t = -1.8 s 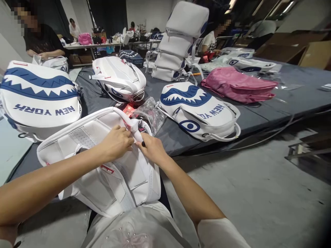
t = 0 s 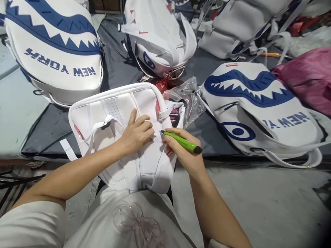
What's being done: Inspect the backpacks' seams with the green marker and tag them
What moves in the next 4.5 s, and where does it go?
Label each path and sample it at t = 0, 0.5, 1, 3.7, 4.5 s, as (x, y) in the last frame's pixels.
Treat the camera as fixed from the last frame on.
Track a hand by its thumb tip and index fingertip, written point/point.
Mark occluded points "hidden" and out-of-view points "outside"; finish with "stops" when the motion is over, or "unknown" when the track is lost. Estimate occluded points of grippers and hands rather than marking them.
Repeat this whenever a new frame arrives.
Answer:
white and blue shark backpack: (123, 138) (122, 135) (121, 135) (127, 134) (150, 175)
green marker: (182, 142) (178, 137) (177, 133) (152, 152) (180, 155)
left hand: (152, 135)/(150, 133) (152, 134)/(149, 136) (152, 134)/(148, 134) (144, 131)/(141, 134) (149, 154)/(150, 153)
right hand: (166, 133)/(166, 132) (160, 130)/(160, 134) (159, 127)/(159, 133) (149, 159)/(149, 149) (167, 153)/(165, 156)

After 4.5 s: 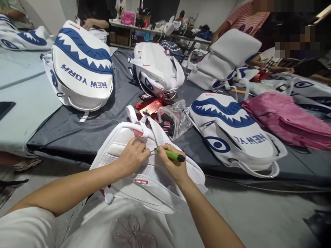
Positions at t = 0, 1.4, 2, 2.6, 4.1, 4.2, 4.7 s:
white and blue shark backpack: (145, 169) (142, 160) (143, 155) (143, 155) (136, 154) (136, 153) (140, 156)
green marker: (171, 155) (148, 145) (143, 134) (145, 138) hidden (142, 144) (137, 144)
left hand: (146, 151)/(146, 151) (135, 139)/(147, 121) (132, 140)/(142, 118) (134, 138)/(140, 120) (134, 137)/(139, 119) (133, 136)/(139, 120) (122, 141)/(135, 118)
right hand: (160, 147)/(159, 152) (143, 139)/(143, 135) (144, 132)/(140, 125) (142, 134)/(142, 126) unknown

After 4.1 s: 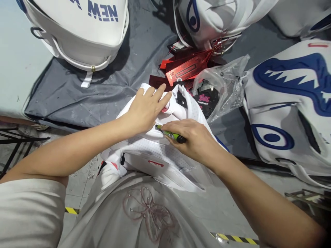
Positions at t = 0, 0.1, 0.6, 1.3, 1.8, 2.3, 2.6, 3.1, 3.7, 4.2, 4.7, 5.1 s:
white and blue shark backpack: (160, 145) (160, 144) (167, 151) (170, 155) (166, 155) (167, 152) (168, 152) (172, 151) (178, 155) (174, 153) (170, 154) (169, 152)
green marker: hidden (174, 136) (169, 137) (163, 142) (176, 116) (153, 100) (153, 101) (153, 102) (154, 120) (148, 133) (146, 136) (144, 137)
left hand: (159, 120)/(172, 92) (158, 119)/(171, 93) (142, 125)/(167, 90) (138, 133)/(152, 87) (135, 124)/(153, 91) (137, 125)/(147, 88) (135, 122)/(148, 90) (132, 121)/(146, 89) (128, 123)/(138, 87) stops

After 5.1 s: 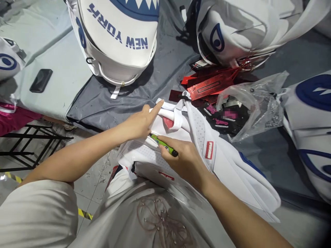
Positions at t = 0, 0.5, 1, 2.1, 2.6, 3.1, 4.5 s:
white and blue shark backpack: (189, 164) (189, 164) (190, 164) (198, 167) (198, 166) (210, 174) (187, 178)
black tag with pink print: hidden hidden hidden hidden hidden (239, 102) (173, 138)
left hand: (148, 130)/(162, 102) (147, 130)/(162, 103) (147, 128)/(161, 102) (150, 128)/(163, 101) (150, 129)/(163, 102) (173, 122)/(178, 98) (152, 150)/(151, 142)
right hand: (164, 145)/(156, 138) (163, 145)/(155, 138) (163, 146)/(154, 139) (218, 109)/(228, 103) (222, 111)/(224, 111) (243, 105)/(237, 108) (186, 137)/(176, 137)

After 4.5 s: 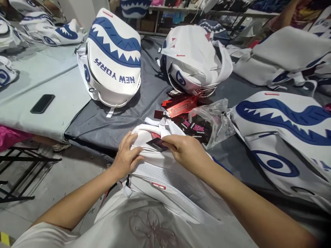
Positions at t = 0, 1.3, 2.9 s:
white and blue shark backpack: (171, 176) (169, 168) (168, 167)
left hand: (143, 156)/(141, 150) (133, 154)/(126, 140) (134, 152)/(126, 142)
right hand: (166, 143)/(160, 144) (136, 142)/(135, 144) unknown

